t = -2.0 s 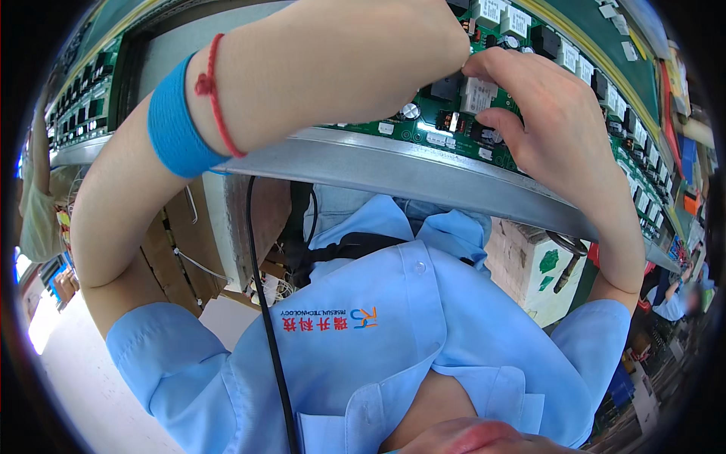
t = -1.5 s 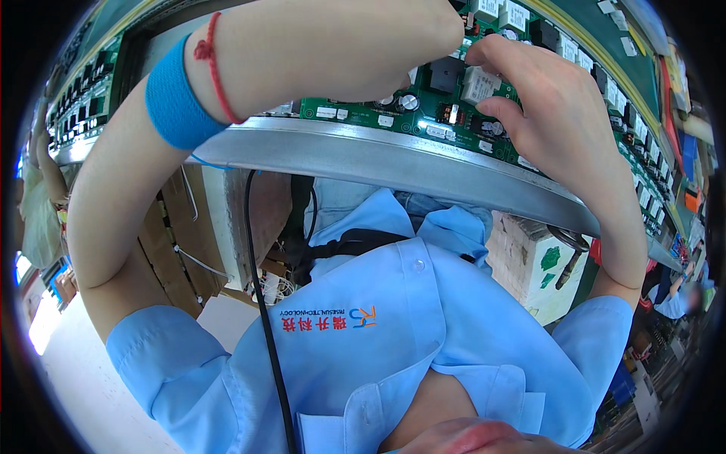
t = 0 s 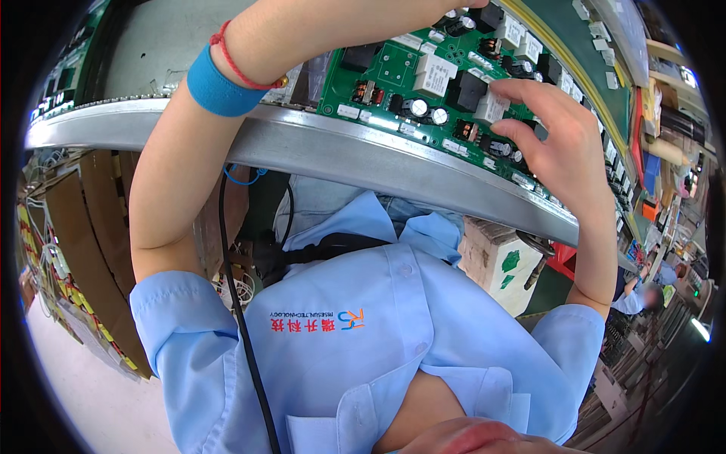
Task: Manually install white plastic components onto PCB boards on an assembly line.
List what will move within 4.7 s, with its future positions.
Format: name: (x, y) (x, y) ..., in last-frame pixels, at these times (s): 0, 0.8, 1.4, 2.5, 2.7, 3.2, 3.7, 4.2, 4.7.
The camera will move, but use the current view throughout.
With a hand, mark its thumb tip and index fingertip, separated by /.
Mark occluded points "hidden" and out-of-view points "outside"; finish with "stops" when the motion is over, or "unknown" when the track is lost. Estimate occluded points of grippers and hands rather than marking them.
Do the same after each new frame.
white relay: hidden (576, 13) (574, 4) outside outside outside (380, 21) (337, 5) (400, 50)
white relay: hidden hidden hidden outside (557, 11) (578, 41) (537, 126) (520, 125) (517, 125)
left hand: outside (446, 4)/outside (544, 18)/outside outside outside outside (386, 37)/(385, 10) (340, 21)/outside (361, 64)/(417, 25)
right hand: (512, 118)/(507, 82) (564, 16)/(570, 1) outside (539, 4)/outside (542, 9)/(546, 1) (569, 43)/(571, 28) (532, 147)/(542, 112) (516, 141)/(521, 110) (514, 140)/(519, 117)

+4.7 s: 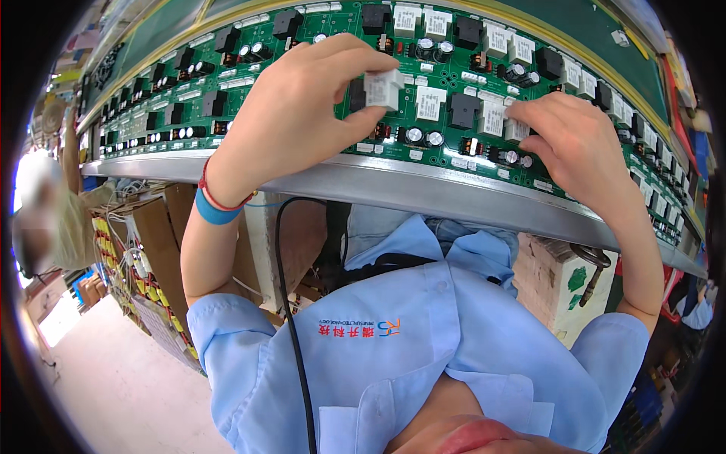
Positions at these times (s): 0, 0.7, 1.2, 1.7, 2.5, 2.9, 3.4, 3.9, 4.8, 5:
white relay: (382, 90) (393, 100) (401, 97) (394, 106) (390, 100) (404, 100) stops
white relay: hidden hidden hidden hidden outside outside outside (168, 83) (232, 102) (220, 102)
left hand: (362, 106)/(391, 65) (373, 112)/(397, 86) (387, 108)/(408, 80) (375, 121)/(399, 91) (374, 124)/(394, 89) (445, 23)/outside (441, 21)/outside (192, 72)/(195, 43) (235, 113)/(249, 85) (224, 89)/(230, 63)
right hand: (528, 142)/(522, 117) (523, 142)/(521, 122) (532, 145)/(525, 124) (577, 4)/outside outside outside outside outside (559, 4)/outside outside

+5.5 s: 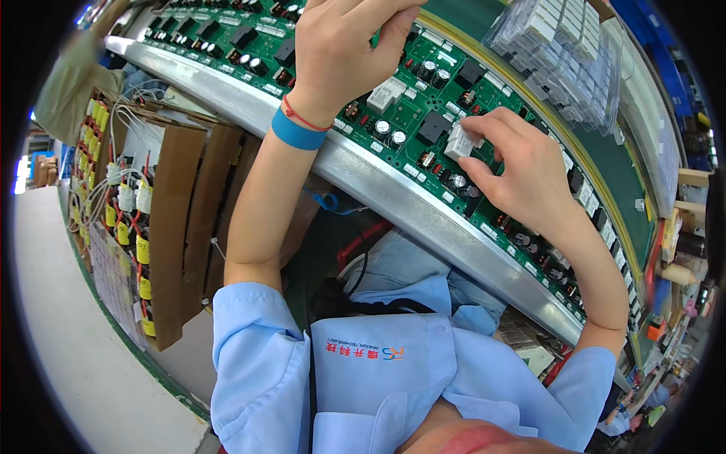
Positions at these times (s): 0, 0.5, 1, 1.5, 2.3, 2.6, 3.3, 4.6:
white relay: (616, 135) (614, 134) (612, 133) (578, 114) (386, 65) (393, 101) (406, 106) (408, 111)
white relay: (640, 204) (640, 204) (640, 204) (640, 204) (631, 193) (631, 197) (640, 185) (477, 160)
left hand: (414, 7)/(414, 1) (410, 4)/outside (409, 13)/(418, 1) (568, 210)/(609, 210) (394, 77)/(401, 43) (385, 107)/(428, 88) (397, 106)/(419, 93) (349, 99)/(357, 87)
right hand: (469, 164)/(471, 131) (482, 154)/(480, 125) (608, 137)/(615, 122) (589, 199)/(577, 165) (630, 200)/(637, 189) (630, 199)/(634, 186) (641, 190)/(642, 174) (484, 176)/(489, 155)

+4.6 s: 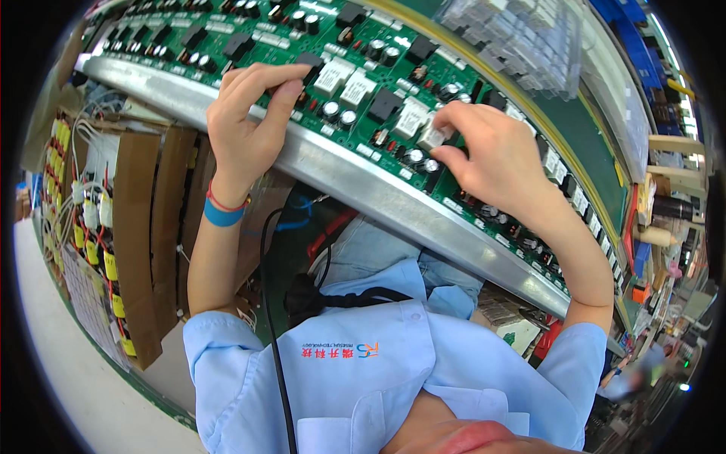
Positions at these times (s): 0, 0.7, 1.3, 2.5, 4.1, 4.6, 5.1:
left hand: (296, 83)/(303, 70) (304, 216)/(304, 212) (264, 280)/(266, 287) (244, 319)/(235, 315) unknown
right hand: (443, 150)/(446, 127) (499, 138)/(494, 116) (439, 178)/(426, 157) (557, 123)/(544, 124) (463, 168)/(477, 131) (537, 26)/(546, 3) (534, 28)/outside

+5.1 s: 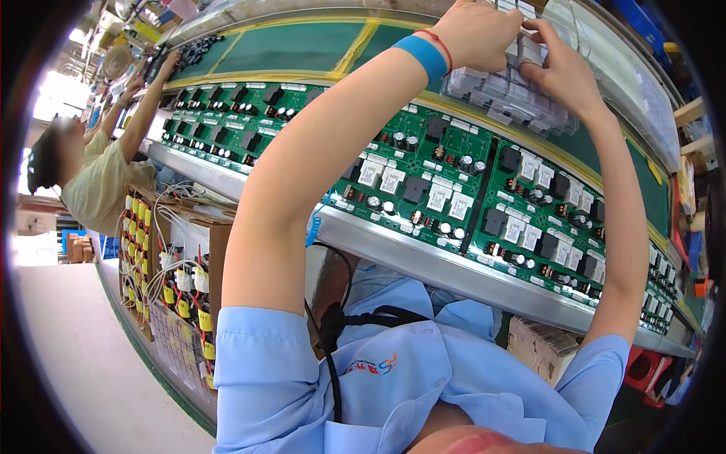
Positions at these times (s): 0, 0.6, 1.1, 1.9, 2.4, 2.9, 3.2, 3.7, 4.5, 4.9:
white relay: hidden (392, 87) (393, 115) stops
white relay: hidden (379, 91) (380, 87) (383, 80) (393, 80) (414, 78) (421, 82) (416, 118) (416, 123) (412, 122)
white relay: hidden (506, 114) (471, 132) (461, 135) stops
white relay: hidden (533, 121) (502, 138) (476, 139) (496, 129) (517, 135) (517, 139) (507, 152) (481, 144) (481, 146)
left hand: (496, 48)/(506, 25) (392, 106)/(400, 78) (383, 122)/(401, 106) (401, 99)/(411, 71) (398, 85)/(406, 83) (413, 71)/(429, 71) (433, 81)/(443, 76) (401, 124)/(434, 100) (410, 129)/(422, 116) (423, 86)/(430, 78)
right hand: (530, 64)/(526, 26) (505, 135)/(493, 98) (479, 146)/(473, 113) (468, 147)/(465, 122) (473, 146)/(475, 128) (508, 151)/(502, 121) (512, 151)/(505, 134) (504, 169)/(502, 146) (487, 154)/(482, 129) (486, 153)/(490, 143)

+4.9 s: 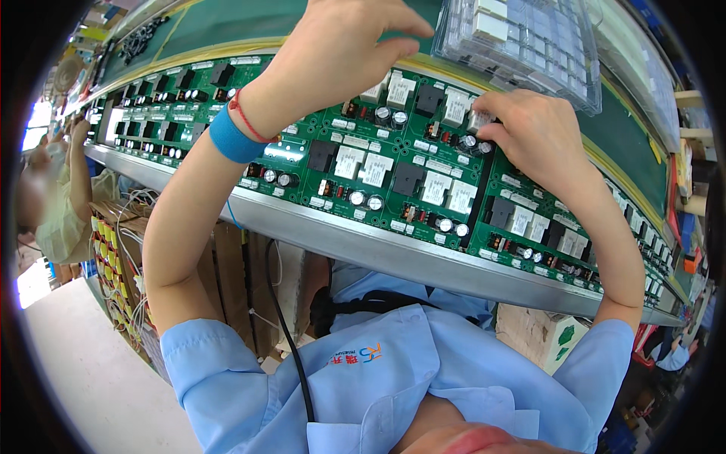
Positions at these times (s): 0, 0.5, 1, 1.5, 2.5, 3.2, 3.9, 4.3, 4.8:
white relay: hidden hidden hidden (219, 72) hidden (187, 80) (252, 66) (259, 72) (242, 81)
white relay: hidden hidden outside outside (299, 70) stops
white relay: hidden hidden hidden outside (320, 61) (321, 33) (357, 26) (346, 39) (323, 75)
left hand: (408, 48)/(417, 37) (483, 18)/(483, 8) outside (231, 75)/(237, 44) (213, 59)/(213, 46) (170, 83)/(197, 55) (247, 80)/(262, 54) (248, 85)/(267, 62) (242, 71)/(246, 57)
right hand: (485, 126)/(491, 114) (548, 14)/outside outside outside (307, 73)/(299, 54) (306, 61)/(305, 44) (353, 44)/(342, 28) (352, 54)/(334, 36) (331, 80)/(311, 51)

